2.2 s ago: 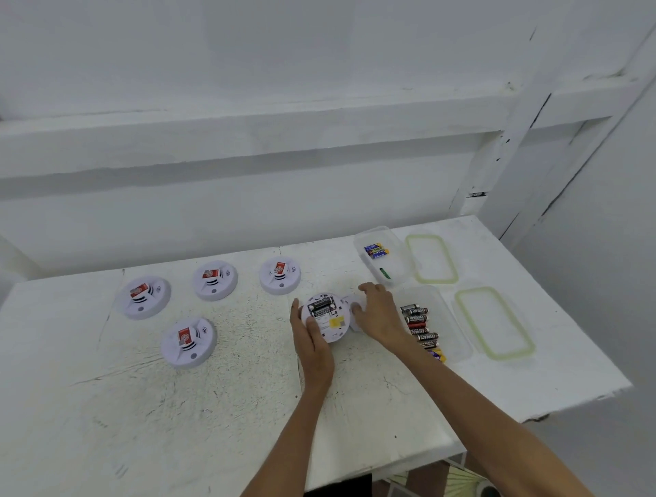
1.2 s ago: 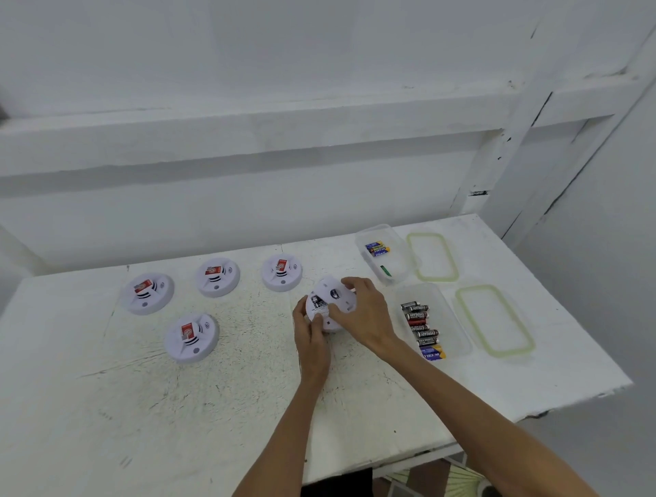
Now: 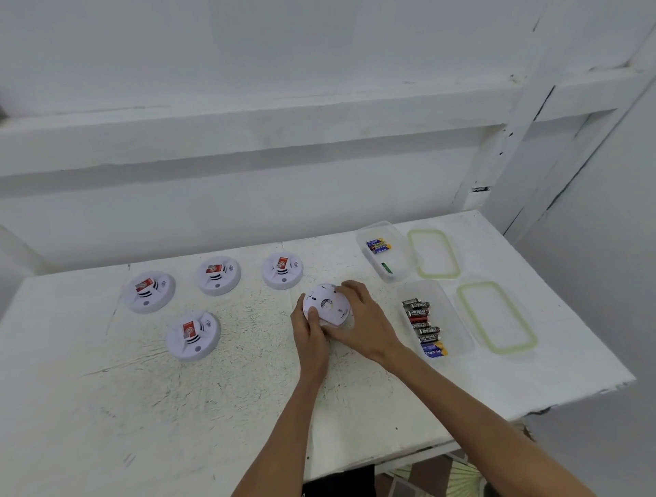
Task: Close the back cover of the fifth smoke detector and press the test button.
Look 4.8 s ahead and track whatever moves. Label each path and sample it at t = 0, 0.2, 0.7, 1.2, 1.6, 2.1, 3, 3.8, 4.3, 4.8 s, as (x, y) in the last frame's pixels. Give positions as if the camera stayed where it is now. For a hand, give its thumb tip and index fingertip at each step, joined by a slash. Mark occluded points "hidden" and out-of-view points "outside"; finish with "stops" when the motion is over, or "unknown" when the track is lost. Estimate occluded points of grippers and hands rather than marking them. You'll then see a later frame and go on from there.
white round smoke detector: (327, 308) (327, 309) (326, 310) (329, 310) (329, 310) (329, 309) (328, 307) (328, 308) (331, 304) (347, 302)
left hand: (312, 306)/(305, 294) (311, 306)/(306, 295) (311, 307)/(308, 295) (313, 306)/(310, 296) (313, 304)/(311, 295) (313, 307)/(306, 290) (319, 308)/(309, 292) (317, 307)/(308, 293) (309, 314)/(297, 293) (338, 313)/(325, 295)
right hand: (320, 326)/(337, 288) (321, 327)/(339, 290) (322, 327)/(339, 296) (324, 331)/(348, 302) (324, 332)/(350, 307) (324, 331)/(349, 302) (336, 320)/(347, 305) (327, 333)/(348, 308) (329, 325)/(343, 296) (364, 303)/(357, 318)

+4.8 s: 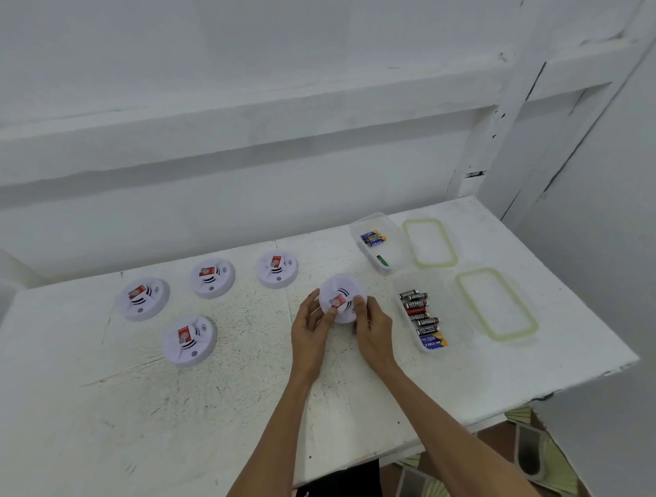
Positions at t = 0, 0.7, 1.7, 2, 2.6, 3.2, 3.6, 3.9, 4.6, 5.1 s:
left hand: (334, 310)/(320, 291) (323, 307)/(321, 295) (342, 308)/(324, 286) (340, 310)/(322, 287) (330, 307)/(323, 289) (321, 304)/(319, 290) stops
right hand: (360, 298)/(354, 314) (365, 296)/(366, 291) (358, 296)/(356, 282) stops

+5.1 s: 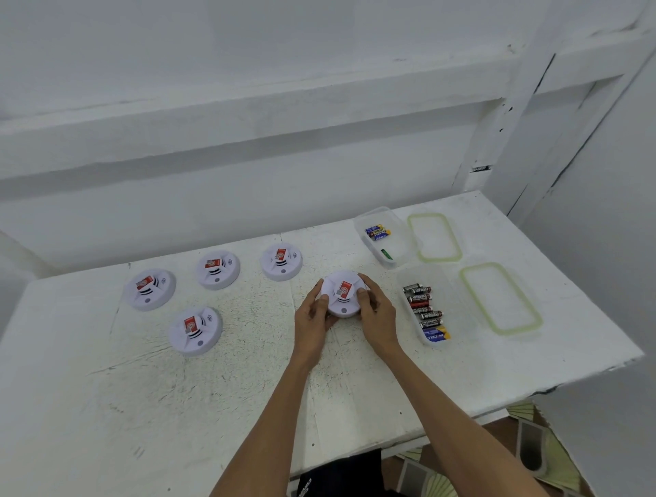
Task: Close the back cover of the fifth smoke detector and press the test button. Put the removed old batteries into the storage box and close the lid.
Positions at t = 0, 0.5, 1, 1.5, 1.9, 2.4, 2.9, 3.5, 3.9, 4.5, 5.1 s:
white round smoke detector: (343, 293) (344, 293) (344, 293) (334, 294) (277, 308) (275, 307) (277, 306) (272, 308) stops
small green-rimmed clear lid: (435, 237) (435, 237) (435, 237) (435, 237) (435, 237) (435, 237) (435, 237) (435, 237) (435, 237) (435, 237) (407, 211)
left hand: (325, 296)/(323, 282) (326, 295)/(324, 281) (326, 296)/(324, 282) (338, 312)/(322, 285) (288, 328)/(262, 300) (286, 325)/(259, 300) (288, 325)/(259, 303) (328, 282)/(327, 266) (381, 239)/(374, 227) (387, 251)/(363, 220) (381, 231)/(358, 220)
right hand: (362, 289)/(360, 275) (362, 289)/(360, 275) (362, 289)/(360, 275) (351, 292)/(352, 275) (292, 326)/(296, 293) (292, 320)/(295, 290) (291, 319)/(298, 290) (356, 264)/(350, 261) (450, 227)/(447, 222) (447, 251)/(467, 244) (419, 212)/(422, 202)

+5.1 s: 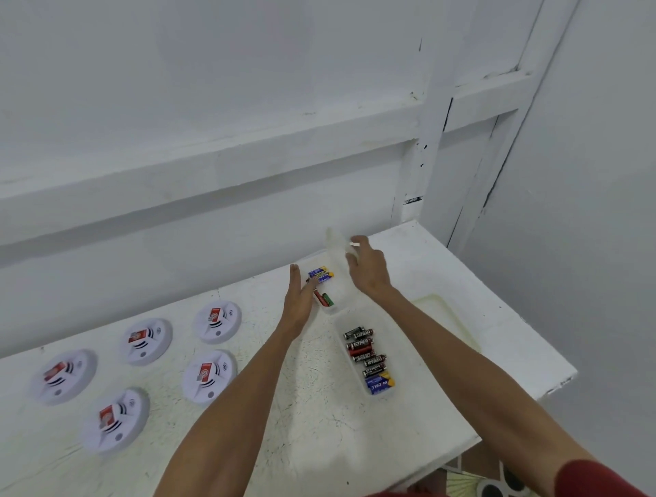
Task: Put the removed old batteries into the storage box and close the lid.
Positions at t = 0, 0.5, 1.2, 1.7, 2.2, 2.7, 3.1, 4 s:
small green-rimmed clear lid: (340, 254) (322, 268) (323, 273) stops
large green-rimmed clear lid: (447, 324) (447, 324) (447, 324) (447, 324) (447, 324) (447, 324) (447, 324) (378, 321)
left hand: (316, 278)/(294, 267) (306, 274)/(293, 265) (315, 286)/(301, 272) (314, 292)/(301, 277) (316, 284)/(290, 249) (316, 283)/(312, 260) (317, 283)/(300, 289) (337, 321)/(344, 336)
right hand: (350, 255)/(353, 244) (314, 292)/(316, 274) (335, 279)/(349, 277) (337, 282)/(350, 275) (336, 311)/(339, 262) (339, 305)/(341, 253) (391, 288)/(408, 268) (389, 332)/(390, 312)

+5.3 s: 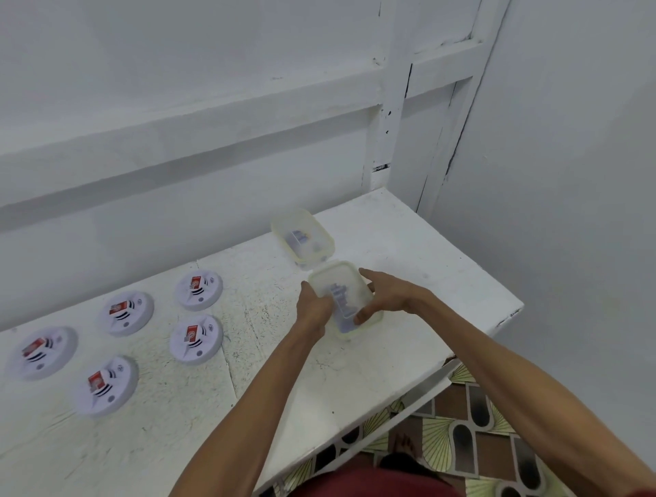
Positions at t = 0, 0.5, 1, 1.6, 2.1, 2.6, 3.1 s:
left hand: (325, 301)/(321, 288) (338, 298)/(316, 263) (340, 286)/(325, 278) (305, 312)/(301, 304) (316, 280)/(304, 265) (329, 288)/(313, 262) (337, 295)/(318, 264)
right hand: (356, 327)/(356, 275) (366, 341)/(364, 265) (372, 335)/(361, 266) (374, 342)/(370, 272) (366, 335)/(355, 278) (360, 313)/(357, 281) (353, 333)/(349, 275)

